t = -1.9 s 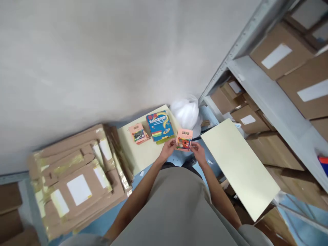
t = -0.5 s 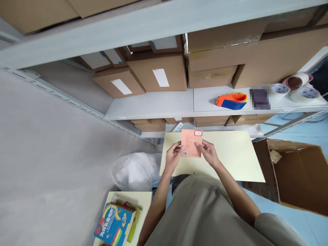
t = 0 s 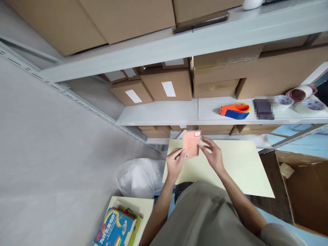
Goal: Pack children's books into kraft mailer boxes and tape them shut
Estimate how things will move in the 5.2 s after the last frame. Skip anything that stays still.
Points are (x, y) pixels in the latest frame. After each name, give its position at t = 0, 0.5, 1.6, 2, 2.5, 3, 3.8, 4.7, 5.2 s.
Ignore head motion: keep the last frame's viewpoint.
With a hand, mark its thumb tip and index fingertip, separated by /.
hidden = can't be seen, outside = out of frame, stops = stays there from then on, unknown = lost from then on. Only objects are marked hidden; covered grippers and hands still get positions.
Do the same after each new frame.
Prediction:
small pink children's book: (192, 144) (195, 145) (189, 151) (188, 150) (182, 152) (183, 155) (185, 163) (180, 151) (180, 151)
left hand: (185, 150)/(187, 151) (194, 155)/(195, 153) (178, 152)/(176, 150) (176, 152)/(177, 149) (174, 153)/(173, 161) (177, 156)/(179, 156) (176, 162)/(177, 159) (139, 177)/(135, 176) (139, 178)/(142, 178)
right hand: (200, 145)/(201, 139) (198, 147)/(195, 148) (196, 151)/(189, 147) (196, 150)/(192, 147) (187, 153)/(192, 162) (185, 155)/(185, 152) (183, 159)/(186, 161) (149, 169)/(152, 168) (140, 178)/(142, 177)

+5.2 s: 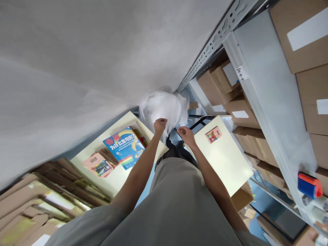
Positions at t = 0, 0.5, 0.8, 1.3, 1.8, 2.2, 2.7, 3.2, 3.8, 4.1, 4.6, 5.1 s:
white foam wrapping sheet: (163, 113) (165, 117) (167, 118) (179, 130) (216, 154) (225, 164) (229, 168) (227, 162) (229, 159) (227, 157) (225, 158) (224, 158)
left hand: (166, 120)/(166, 121) (169, 122)/(168, 123) (170, 123)/(169, 123) (177, 123)/(170, 110) (206, 127)/(205, 126) (218, 144)/(217, 142) (220, 157)/(222, 154) (219, 151)/(222, 147) (217, 147)/(221, 144) (216, 148)/(221, 145) (213, 160)/(216, 158) (211, 159)/(215, 156)
right hand: (177, 130)/(177, 129) (167, 127)/(168, 125) (168, 127)/(170, 126) (187, 127)/(185, 128) (235, 160)/(233, 157) (236, 174)/(235, 172) (236, 174)/(235, 174) unknown

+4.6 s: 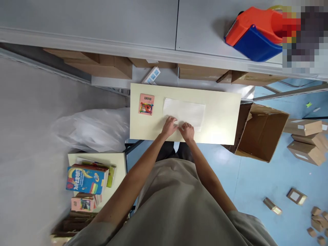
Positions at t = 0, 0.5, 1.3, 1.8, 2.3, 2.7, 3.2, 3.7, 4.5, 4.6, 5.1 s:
small pink children's book: (147, 104) (147, 104) (147, 104) (147, 107) (185, 117) (189, 116) (189, 116) (186, 116) (187, 115) (186, 115) (178, 114)
white foam wrapping sheet: (184, 114) (184, 114) (183, 114) (183, 114) (183, 114) (183, 114) (183, 112) (177, 111) (177, 110) (176, 110) (171, 110)
left hand: (177, 126)/(178, 121) (174, 127)/(176, 121) (162, 116)/(163, 113) (143, 110)/(143, 111) (180, 120)/(180, 121) (182, 119)/(183, 119) (195, 124)/(191, 119) (189, 124)/(187, 120) (191, 123)/(188, 119) (190, 123)/(188, 121) (175, 122)/(179, 124)
right hand: (179, 127)/(181, 128) (194, 127)/(195, 128) (172, 117)/(173, 114) (150, 113)/(151, 108) (191, 120)/(191, 118) (197, 119)/(196, 118) (200, 114)/(200, 118) (194, 111)/(193, 111) (195, 110)/(191, 107) (195, 113)/(188, 111) (182, 109)/(179, 105)

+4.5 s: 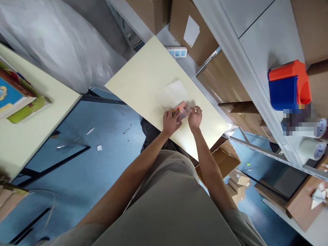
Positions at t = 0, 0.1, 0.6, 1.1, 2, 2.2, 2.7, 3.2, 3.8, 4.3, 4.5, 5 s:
small pink children's book: (181, 111) (180, 111) (176, 104) (171, 101) (172, 103) (172, 100) (156, 67) stops
white foam wrapping sheet: (177, 100) (177, 99) (174, 96) (172, 96) (175, 100) (175, 97) (158, 63) (159, 65) stops
left hand: (179, 121)/(179, 116) (179, 120)/(178, 118) (169, 109)/(170, 113) (163, 104)/(161, 109) (167, 95)/(166, 94) (166, 93)/(168, 91) (146, 61)/(151, 59) (136, 66)/(139, 60) outside outside outside outside
right hand: (191, 113)/(189, 108) (189, 115)/(184, 109) (182, 103)/(182, 98) (177, 96)/(180, 92) (172, 107)/(178, 109) (171, 105)/(175, 106) (160, 74)/(163, 73) (152, 79)/(158, 77) (40, 155)/(58, 145) outside outside outside

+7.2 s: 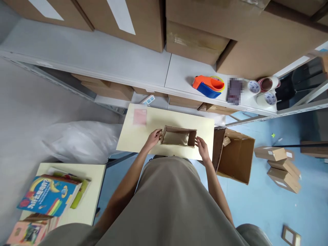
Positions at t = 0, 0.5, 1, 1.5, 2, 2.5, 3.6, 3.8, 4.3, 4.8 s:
left hand: (164, 131)/(164, 131) (168, 132)/(165, 131) (171, 132)/(168, 130) (169, 135)/(167, 130) (168, 133)/(166, 122) (169, 130)/(171, 128) (168, 130)/(170, 129) (167, 130)/(169, 129) (182, 103)/(184, 102) (171, 97)/(172, 91)
right hand: (197, 139)/(195, 137) (195, 137)/(192, 132) (193, 134)/(193, 132) (198, 138)/(196, 137) (193, 134)/(195, 131) (195, 134)/(192, 132) (192, 135)/(190, 134) (192, 136)/(190, 134) (202, 93)/(210, 84) (196, 96)/(204, 91)

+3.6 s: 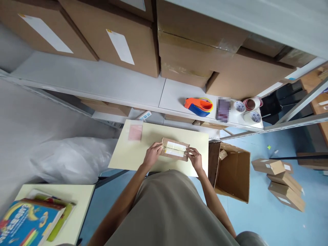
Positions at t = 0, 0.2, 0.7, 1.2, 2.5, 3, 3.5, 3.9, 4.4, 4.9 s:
small kraft box with white labels: (175, 150) (174, 150) (173, 151) (173, 151) (167, 148) (170, 148) (172, 148) (172, 149) (177, 150) (180, 153)
orange and blue tape dispenser: (198, 107) (198, 107) (197, 106) (195, 109) (179, 153) (175, 149) (175, 152) (182, 154) (193, 153) (207, 156)
left hand: (162, 147)/(165, 146) (162, 147)/(164, 146) (174, 123)/(177, 122) (163, 120)/(165, 114) (153, 144)/(153, 147) (160, 143)/(160, 145) (161, 145)/(159, 143) (165, 148)/(161, 150) (165, 150)/(163, 150) (166, 151)/(165, 150)
right hand: (186, 152)/(185, 150) (186, 152)/(185, 150) (193, 113)/(200, 105) (188, 116)/(195, 111) (167, 157)/(181, 160) (162, 151)/(176, 156) (164, 155)/(177, 158) (171, 157)/(185, 160) (186, 157)/(197, 158) (205, 159)/(213, 159)

